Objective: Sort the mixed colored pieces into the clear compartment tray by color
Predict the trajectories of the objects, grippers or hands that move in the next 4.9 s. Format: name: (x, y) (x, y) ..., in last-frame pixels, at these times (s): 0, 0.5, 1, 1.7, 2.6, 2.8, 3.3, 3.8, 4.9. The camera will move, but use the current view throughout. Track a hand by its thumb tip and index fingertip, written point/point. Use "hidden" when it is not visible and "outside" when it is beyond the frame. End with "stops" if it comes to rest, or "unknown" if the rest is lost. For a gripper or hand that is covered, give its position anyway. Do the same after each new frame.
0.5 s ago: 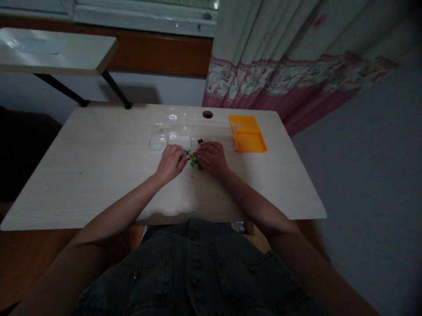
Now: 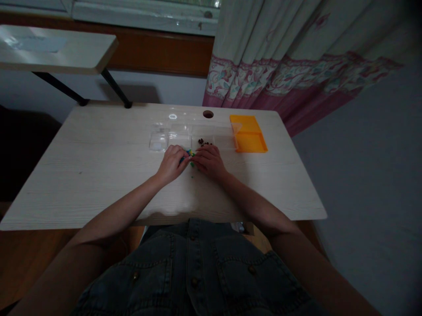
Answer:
small brown bead: (191, 157) (208, 144) (208, 145) hidden hidden hidden hidden hidden hidden
small brown bead: hidden hidden hidden hidden hidden (195, 164) (190, 155) (191, 156) (210, 142)
left hand: (191, 158)/(188, 159) (191, 159)/(191, 157) (191, 164)/(195, 158) (190, 164)/(195, 160) (195, 167)/(194, 164) (194, 165)/(194, 164) (189, 156)/(189, 157) (190, 156)/(189, 158) (194, 166)/(199, 159)
right hand: (193, 162)/(189, 160) (208, 144)/(208, 144) (210, 143)/(208, 144) (209, 144)/(206, 145) (208, 145)/(206, 145) (208, 145)/(206, 145) (194, 162)/(191, 157) (193, 161)/(190, 160) (212, 143)/(209, 141)

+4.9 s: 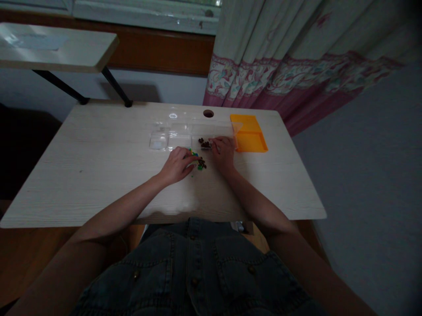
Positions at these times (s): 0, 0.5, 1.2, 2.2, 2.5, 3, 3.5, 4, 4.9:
small brown bead: hidden hidden hidden (193, 162) (189, 155) (190, 156) (190, 157) (210, 143) hidden
left hand: (194, 165)/(199, 159) (195, 167)/(199, 164) (195, 169)/(195, 165) (193, 164)/(192, 162) (190, 157)/(189, 157) (190, 156)/(188, 158) (191, 156)/(190, 160) (192, 162)/(194, 157) (195, 166)/(193, 164)
right hand: (212, 142)/(209, 140) (211, 142)/(208, 142) (210, 143)/(208, 142) (208, 146)/(205, 144) (195, 162)/(192, 157) (193, 160)/(192, 159) (192, 160)/(191, 159) (212, 142)/(212, 142) (210, 143)/(209, 140)

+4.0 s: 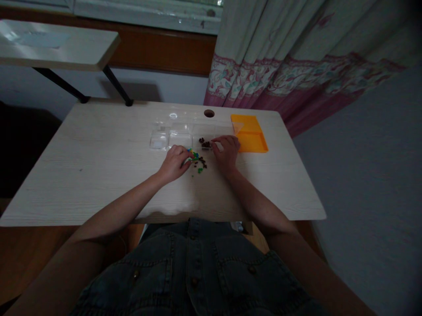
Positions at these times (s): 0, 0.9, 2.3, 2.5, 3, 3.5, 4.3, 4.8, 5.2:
small brown bead: hidden hidden hidden hidden (196, 164) (191, 155) (209, 145) (211, 144) hidden
right hand: (212, 142)/(213, 141) (211, 143)/(209, 139) (210, 144)/(208, 140) (210, 144)/(208, 140) (210, 144)/(207, 141) (196, 160)/(192, 156) (209, 145)/(209, 145) stops

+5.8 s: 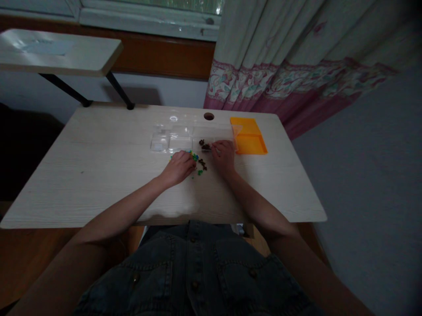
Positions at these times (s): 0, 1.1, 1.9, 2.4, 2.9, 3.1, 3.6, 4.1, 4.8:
small brown bead: (196, 167) (192, 158) (211, 146) hidden hidden hidden hidden hidden hidden
small brown bead: hidden hidden hidden hidden hidden hidden hidden (201, 162) (212, 146)
left hand: (195, 168)/(194, 167) (192, 160)/(190, 155) (190, 160)/(194, 157) (189, 160)/(194, 157) (191, 162)/(195, 159) (193, 165)/(197, 160) (198, 163)/(199, 159) (197, 163)/(198, 160) (194, 154)/(193, 156)
right hand: (211, 146)/(209, 146) (195, 163)/(192, 160) (213, 146)/(211, 145) (207, 154)/(205, 153) (203, 163)/(203, 162) (203, 162)/(201, 162) (204, 163)/(201, 162) (204, 164)/(202, 162) (214, 144)/(213, 145)

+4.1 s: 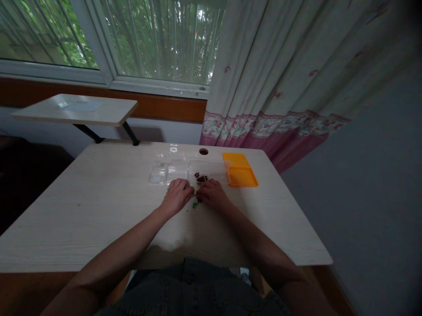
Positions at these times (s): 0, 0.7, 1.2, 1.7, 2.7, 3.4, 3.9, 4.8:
small brown bead: (196, 194) (207, 178) (206, 178) hidden hidden hidden hidden hidden
small brown bead: hidden hidden hidden hidden hidden hidden (198, 197) (191, 176)
left hand: (193, 195)/(193, 192) (190, 187)/(189, 188) (185, 182)/(184, 184) (188, 180)/(186, 180) (192, 180)/(191, 180) (197, 201)/(200, 200) (197, 202)/(197, 200) (189, 177)/(188, 177)
right hand: (199, 196)/(197, 194) (208, 177)/(208, 177) (208, 179)/(207, 179) (200, 193)/(197, 191) (202, 187)/(200, 187) (207, 182)/(206, 183) (206, 182)/(205, 183) (207, 177)/(208, 177)

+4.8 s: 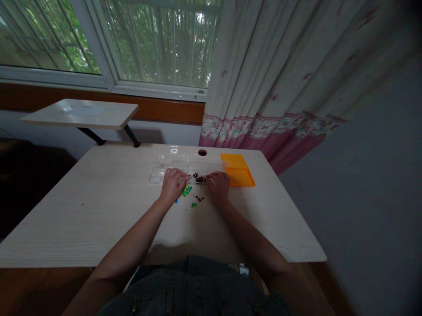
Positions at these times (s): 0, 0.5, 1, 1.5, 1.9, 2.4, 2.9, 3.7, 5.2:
small brown bead: (196, 197) (196, 197) (196, 197) (196, 197) (196, 197) (197, 197) (197, 197) (192, 178) hidden
small brown bead: (203, 197) (203, 197) (203, 197) (203, 197) (203, 197) (203, 198) (203, 197) (207, 179) hidden
left hand: (188, 177)/(187, 177) (187, 177)/(186, 177) (187, 176)/(187, 175) (186, 175)/(189, 173) (195, 193)/(195, 193) (196, 199)/(197, 196) (196, 197)/(197, 197) (190, 179)/(191, 178) (196, 192)/(196, 193)
right hand: (206, 177)/(207, 177) (208, 176)/(207, 177) (208, 177)/(206, 177) (207, 178)/(205, 178) (204, 188)/(204, 189) (207, 198)/(205, 198) (206, 198)/(203, 198) (207, 178)/(207, 179) (203, 191)/(203, 192)

